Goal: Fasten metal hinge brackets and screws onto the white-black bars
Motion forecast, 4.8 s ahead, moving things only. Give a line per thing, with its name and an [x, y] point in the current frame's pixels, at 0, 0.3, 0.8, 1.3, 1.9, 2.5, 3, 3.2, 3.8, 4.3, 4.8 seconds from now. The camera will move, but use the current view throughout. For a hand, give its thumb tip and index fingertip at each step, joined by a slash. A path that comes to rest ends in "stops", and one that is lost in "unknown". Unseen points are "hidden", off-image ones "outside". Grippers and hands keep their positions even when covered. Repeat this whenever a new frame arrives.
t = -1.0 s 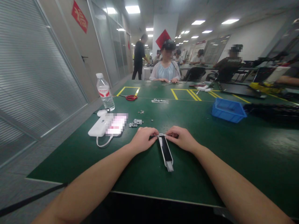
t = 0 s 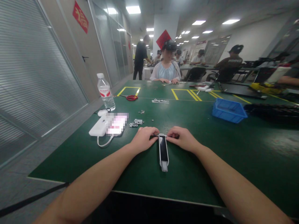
metal hinge bracket: [139, 121] [139, 121] [140, 122] [140, 123] [142, 125] [148, 133] [149, 135] [149, 136] [151, 135] stops
left hand: [157, 138]/[159, 136] [157, 139]/[159, 135] [140, 125]/[142, 117] [138, 125]/[141, 120] [138, 128]/[144, 123] [148, 136]/[152, 134] [148, 138]/[155, 134] [151, 140]/[155, 135] [155, 139]/[156, 132] [155, 139]/[155, 134] [154, 139]/[155, 135]

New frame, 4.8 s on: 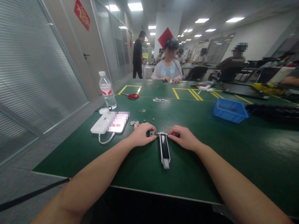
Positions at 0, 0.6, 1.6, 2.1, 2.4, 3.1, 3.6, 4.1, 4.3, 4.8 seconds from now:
metal hinge bracket: [135, 123] [135, 123] [135, 123] [136, 123] [137, 122] [156, 130] [166, 133] [173, 135] stops
left hand: [155, 137]/[156, 133] [153, 135]/[157, 134] [155, 139]/[156, 130] [149, 129]/[151, 123] [137, 125]/[136, 112] [157, 127]/[156, 126] [164, 135]/[164, 130] [155, 135]/[156, 133] [155, 136]/[156, 135] [155, 135]/[156, 135]
right hand: [169, 136]/[169, 137] [169, 136]/[169, 137] [169, 136]/[169, 137] [169, 136]/[168, 137] [169, 136]/[167, 135] [168, 131]/[166, 125] [168, 131]/[166, 128] [174, 133]/[174, 131] [176, 135]/[174, 132] [176, 135]/[173, 133]

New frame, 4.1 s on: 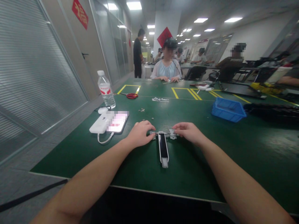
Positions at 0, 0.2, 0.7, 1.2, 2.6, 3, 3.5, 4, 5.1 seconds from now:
left hand: [154, 134]/[155, 132] [154, 135]/[155, 134] [155, 135]/[155, 134] [154, 135]/[155, 134] [154, 135]/[155, 134] [155, 135]/[155, 135] [155, 135]/[155, 134] [149, 129]/[151, 124] [142, 127]/[146, 119]
right hand: [173, 132]/[173, 130] [175, 134]/[173, 132] [175, 134]/[172, 132] [174, 134]/[172, 131] [170, 135]/[168, 135] [170, 135]/[168, 136] [169, 135]/[168, 136] [172, 131]/[170, 132] [173, 132]/[171, 129]

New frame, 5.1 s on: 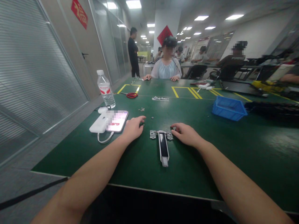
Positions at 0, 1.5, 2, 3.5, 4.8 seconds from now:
left hand: [142, 126]/[146, 118] [151, 131]/[156, 129] [151, 131]/[155, 129] [152, 133]/[155, 132] [154, 133]/[155, 133]
right hand: [172, 131]/[171, 128] [173, 131]/[171, 129] [171, 134]/[169, 134] stops

